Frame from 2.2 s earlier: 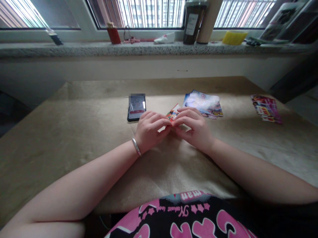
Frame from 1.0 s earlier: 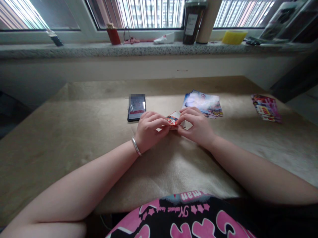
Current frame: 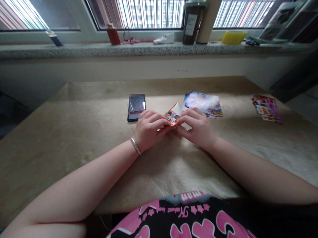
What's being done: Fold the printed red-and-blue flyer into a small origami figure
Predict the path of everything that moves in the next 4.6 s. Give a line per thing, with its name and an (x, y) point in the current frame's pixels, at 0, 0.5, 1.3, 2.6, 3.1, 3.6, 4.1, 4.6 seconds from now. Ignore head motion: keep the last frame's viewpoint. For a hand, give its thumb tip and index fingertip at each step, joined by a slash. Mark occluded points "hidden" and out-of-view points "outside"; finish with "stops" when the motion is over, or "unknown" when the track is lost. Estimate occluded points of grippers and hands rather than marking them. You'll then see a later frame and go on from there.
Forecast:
printed red-and-blue flyer: (172, 117) (174, 117) (174, 115) (168, 123) (167, 125) (167, 124) stops
left hand: (172, 127)/(170, 126) (164, 122)/(166, 120) (158, 115)/(159, 113) (156, 122)/(150, 124) (162, 134)/(163, 134) (167, 138)/(171, 135) (169, 140)/(174, 135) (169, 140)/(175, 135)
right hand: (178, 125)/(178, 127) (183, 123)/(183, 125) (180, 127)/(178, 126) (180, 134)/(180, 135) (181, 135)/(181, 137) (182, 131)/(179, 132) (179, 128)/(177, 129) (179, 125)/(178, 125)

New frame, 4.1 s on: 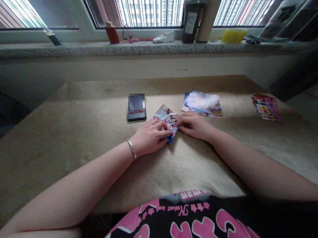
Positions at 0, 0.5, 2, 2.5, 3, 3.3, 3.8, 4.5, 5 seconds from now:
left hand: (168, 140)/(174, 135) (168, 140)/(175, 135) (170, 143)/(175, 136) (170, 143)/(176, 136) (171, 143)/(174, 135) (171, 145)/(175, 134) (171, 145)/(175, 132) (168, 137)/(173, 121) (167, 132)/(171, 114)
right hand: (178, 128)/(177, 128) (179, 124)/(177, 125) (179, 119)/(177, 117) (179, 116)/(178, 109) (180, 117)/(182, 113) (181, 116)/(181, 115) (179, 120)/(181, 118) (177, 122)/(180, 116) (176, 125)/(176, 124)

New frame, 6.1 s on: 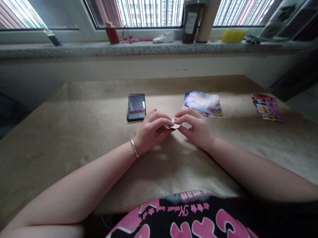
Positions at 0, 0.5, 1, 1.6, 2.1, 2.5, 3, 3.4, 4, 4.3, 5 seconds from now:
printed red-and-blue flyer: (174, 125) (172, 119) (174, 117) (173, 117) (172, 116) (173, 117) (173, 119) (173, 118) (173, 119) (173, 120) (173, 122)
left hand: (172, 129)/(172, 127) (170, 126)/(171, 127) (170, 125)/(169, 123) (167, 122)/(168, 122) (165, 121)/(165, 120) (165, 122)/(167, 121) (166, 122)/(167, 121) (167, 123)/(166, 122) (166, 122)/(165, 122) (166, 123)/(166, 123) (169, 125)/(171, 126)

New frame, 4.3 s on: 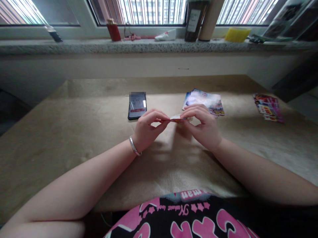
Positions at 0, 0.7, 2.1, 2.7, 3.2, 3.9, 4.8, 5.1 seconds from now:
printed red-and-blue flyer: (175, 118) (175, 121) (173, 123) (174, 119) (175, 117) (176, 113) (173, 112) (172, 114)
left hand: (168, 122)/(168, 121) (171, 124)/(172, 124) (173, 128)/(171, 130) (172, 125)/(168, 128) (172, 124)/(167, 127) (162, 118)/(164, 115) (161, 117)/(162, 117) (162, 121)/(166, 115)
right hand: (182, 119)/(181, 121) (181, 123)/(179, 124) (177, 128)/(177, 130) (182, 124)/(181, 126) (183, 124)/(182, 125) (187, 119)/(186, 121) (180, 122)/(179, 122) (181, 119)/(180, 119)

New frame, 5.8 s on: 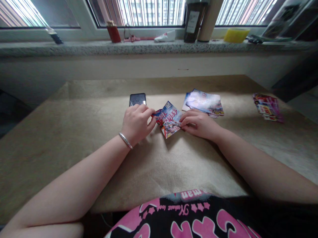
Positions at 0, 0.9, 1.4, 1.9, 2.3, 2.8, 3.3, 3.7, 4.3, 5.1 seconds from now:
left hand: (156, 118)/(154, 115) (167, 135)/(173, 132) (167, 137)/(174, 133) (170, 137)/(174, 133) (170, 137)/(177, 132) (172, 144)/(179, 135) (171, 144)/(178, 133) (172, 144)/(178, 133) (172, 143)/(180, 135) (170, 135)/(172, 109)
right hand: (183, 127)/(182, 129) (184, 128)/(179, 128) (179, 127)/(176, 128) (179, 122)/(177, 125) (182, 118)/(181, 119) (185, 118)/(181, 119) (182, 117)/(182, 118) (181, 116)/(180, 116) (181, 114)/(183, 105) (177, 122)/(177, 120)

